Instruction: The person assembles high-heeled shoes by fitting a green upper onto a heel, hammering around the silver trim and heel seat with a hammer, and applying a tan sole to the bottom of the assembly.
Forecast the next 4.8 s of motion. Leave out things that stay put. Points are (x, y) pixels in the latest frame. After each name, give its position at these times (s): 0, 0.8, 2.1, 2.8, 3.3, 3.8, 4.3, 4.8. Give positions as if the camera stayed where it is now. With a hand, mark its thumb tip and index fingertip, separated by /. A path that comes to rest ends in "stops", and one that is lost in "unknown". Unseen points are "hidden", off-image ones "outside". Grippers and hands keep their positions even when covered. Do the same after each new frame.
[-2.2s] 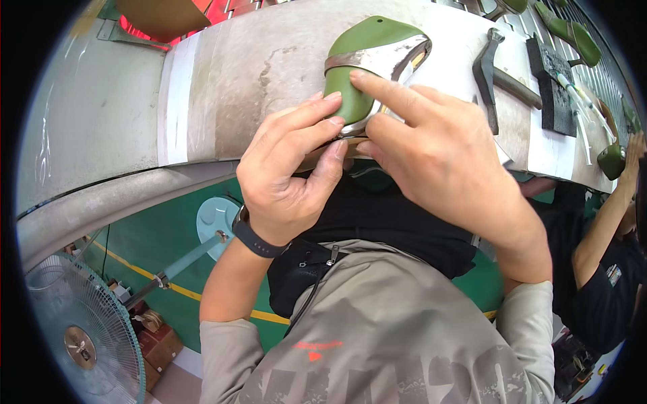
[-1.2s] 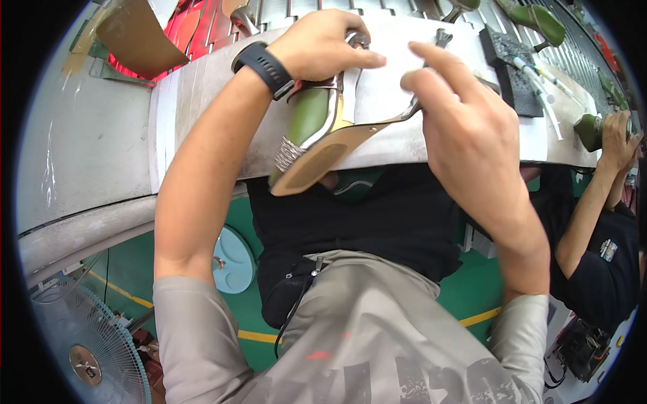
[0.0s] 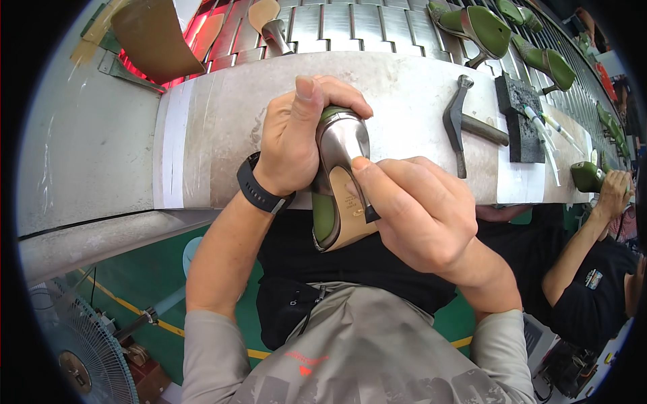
green high-heeled shoe with silver trim and tan sole: (342, 172) (362, 145) (365, 130) (335, 163) (345, 143) (351, 142) (356, 135) (351, 131)
left hand: (303, 71)/(366, 110) (389, 46)/(393, 63) (297, 37)/(312, 40) (336, 186)/(323, 138) (336, 172)/(330, 121) (347, 175)/(347, 119) (353, 174)/(348, 118) (353, 169)/(344, 110)
right hand: (371, 188)/(368, 156) (358, 96)/(374, 93) (337, 83)/(366, 76) (348, 163)/(354, 142) (361, 146)/(363, 108) (370, 143)/(370, 114) (371, 149)/(382, 122) (374, 134)/(385, 113)

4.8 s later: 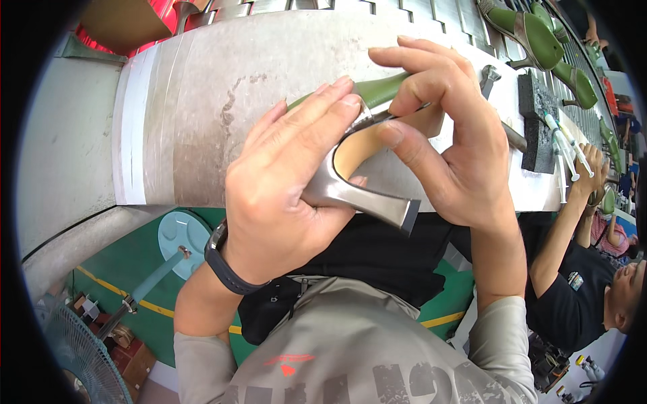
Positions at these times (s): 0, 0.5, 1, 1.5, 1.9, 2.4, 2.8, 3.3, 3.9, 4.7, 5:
green high-heeled shoe with silver trim and tan sole: (359, 121) (363, 131) (385, 127) (393, 126) (397, 127) (391, 128) (389, 123) (388, 115) (377, 143) (399, 131) (402, 137)
cobbler's hammer: (498, 116) (498, 116) (476, 115) (474, 231) (421, 249) (416, 245) (413, 253) (436, 237) (483, 215) (504, 166) (509, 106)
left hand: (355, 169)/(353, 92) (353, 176)/(367, 132) (367, 167)/(368, 83) (377, 161)/(392, 79) (373, 162)/(398, 78) (365, 184)/(396, 80) (363, 188)/(377, 82) (360, 183)/(372, 72) (344, 196)/(360, 99) (400, 157)/(416, 56) (394, 161)/(416, 59)
right hand: (389, 129)/(409, 104) (390, 168)/(407, 126) (478, 121)/(492, 92) (456, 209)/(485, 173) (396, 214)/(422, 176) (381, 227)/(398, 188) (383, 204)/(402, 181) (380, 208)/(402, 170) (462, 189)/(475, 162) (498, 136)/(475, 114) (490, 65)/(473, 55)

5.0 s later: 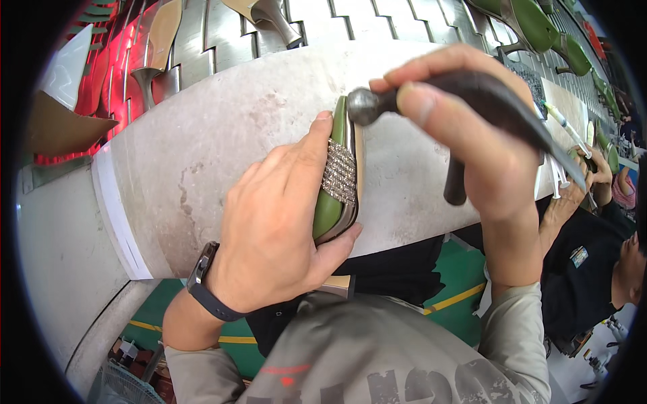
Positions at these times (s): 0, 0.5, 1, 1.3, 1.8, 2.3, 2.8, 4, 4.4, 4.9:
green high-heeled shoe with silver trim and tan sole: (332, 202) (338, 201) (339, 200) (337, 204) (325, 201) (297, 224) (304, 216) (318, 333) (286, 368) (254, 242)
cobbler's hammer: (470, 111) (430, 251) (448, 233) (416, 279) (399, 293) (360, 309) (369, 315) outside outside (375, 360)
left hand: (335, 219)/(328, 107) (341, 216)/(335, 104) (344, 233)/(325, 107) (341, 229)/(322, 112) (345, 232)/(317, 108) (305, 175)/(306, 156) (295, 176)/(297, 160) (420, 308)/(478, 347) (388, 358)/outside (333, 263)/(285, 274)
right hand: (413, 100)/(396, 79) (369, 245)/(368, 221) (393, 255)/(401, 189) (376, 289)/(383, 233) (363, 265)/(375, 245) (326, 291)/(326, 277) (335, 282)/(334, 274) outside outside (349, 351)/(348, 342)

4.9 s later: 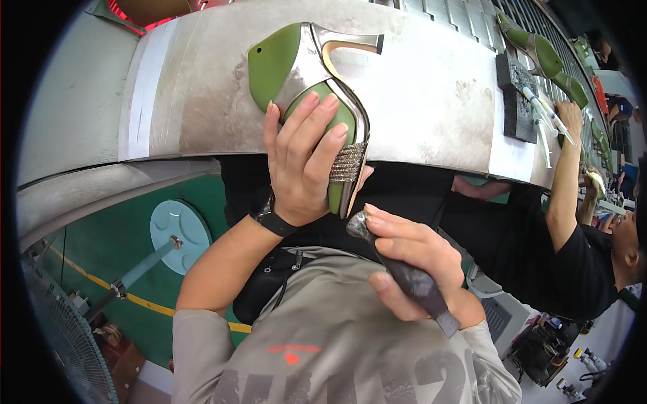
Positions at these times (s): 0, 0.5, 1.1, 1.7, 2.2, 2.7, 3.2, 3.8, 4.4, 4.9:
green high-heeled shoe with silver trim and tan sole: (313, 101) (313, 101) (319, 109) (323, 120) (324, 112) (327, 112) (321, 107) (321, 97) (325, 95) (346, 138)
cobbler's hammer: (406, 275) (422, 238) (458, 133) (414, 63) (422, 56) (411, 53) (410, 49) (447, 177) (474, 161) (459, 89)
left hand: (369, 160)/(343, 123) (358, 159)/(348, 140) (352, 169)/(352, 159) (365, 176)/(361, 163) (361, 170)/(360, 157) (367, 172)/(367, 161) (358, 164)/(354, 148) (368, 154)/(354, 130) (370, 152)/(348, 110) (177, 179)/(252, 93)
right hand: (370, 267)/(381, 240) (379, 232)/(393, 195) (418, 134)/(419, 127) (373, 54)/(377, 68) (383, 42)/(376, 49) (399, 2)/(387, 32) outside/(365, 30) (524, 159)/(471, 132) (435, 128)/(431, 117) (468, 119)/(397, 106)

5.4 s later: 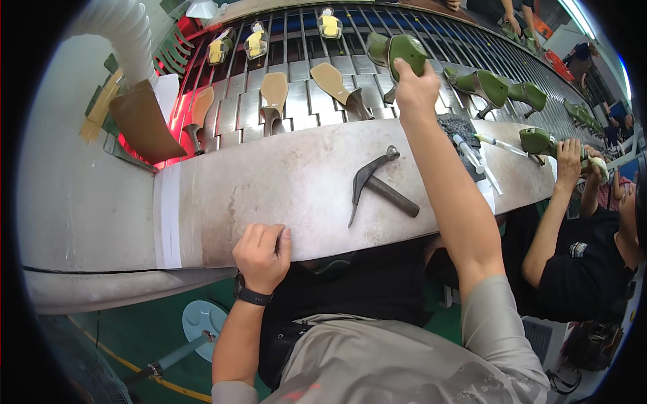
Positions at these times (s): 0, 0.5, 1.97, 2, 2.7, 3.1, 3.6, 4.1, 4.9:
green high-heeled shoe with silver trim and tan sole: (399, 56) (397, 79) stops
green last with silver-strapped shoe upper: (330, 25) (330, 25) (215, 198) (214, 201) (203, 213) (161, 190) (209, 227) (201, 259) (196, 271)
tan sole with silver heel: (337, 88) (337, 88) (327, 157) (322, 157) (302, 165) (327, 172) (362, 248) (297, 245) (271, 275)
left hand: (287, 228)/(284, 226) (297, 190)/(293, 180) (219, 238)/(184, 210) (217, 236)/(183, 213) (200, 247)/(186, 236) (138, 170)/(152, 149) (198, 169)/(214, 135) (194, 195)/(241, 162) (256, 304)/(259, 211)
right hand: (399, 59)/(406, 55) (364, 95)/(371, 77) (298, 217)/(298, 198) (293, 204)/(295, 191) (290, 176)/(303, 191) (341, 219)/(346, 203) (365, 275)/(361, 257) (295, 257)/(276, 244) (292, 287)/(280, 286)

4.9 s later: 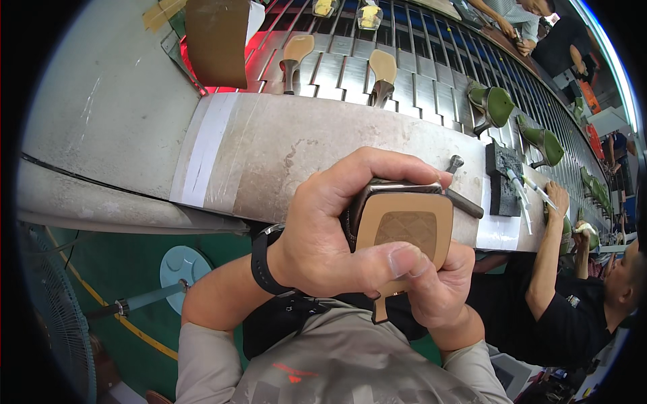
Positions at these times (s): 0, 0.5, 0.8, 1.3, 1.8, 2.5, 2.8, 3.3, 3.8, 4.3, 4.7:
green last with silver-strapped shoe upper: (362, 207) (379, 212) (378, 184) (392, 182) (365, 226) (336, 222) (317, 211) (314, 208) (350, 197) (373, 208) (354, 218)
tan sole with silver heel: (402, 237) (406, 239) (427, 192) (435, 192) (378, 274) (310, 259) (291, 242) (285, 235) (378, 234) (356, 223) (373, 237)
left hand: (411, 263)/(421, 168) (383, 159)/(427, 158) (390, 101)/(434, 106) (417, 151)/(436, 101) (347, 245)/(366, 221) (323, 214)/(299, 192) (257, 169)/(251, 164) (239, 169)/(239, 164) (359, 150)/(360, 144) (309, 116)/(343, 145) (347, 138)/(377, 172)
right hand: (411, 255)/(382, 253) (413, 244)/(385, 248) (447, 181)/(407, 180) (451, 181)/(416, 175) (378, 283)/(380, 288) (330, 286)/(344, 283) (325, 273)/(341, 266) (319, 251)/(349, 259) (359, 232)/(390, 161) (408, 262)/(415, 232) (386, 239)/(390, 210)

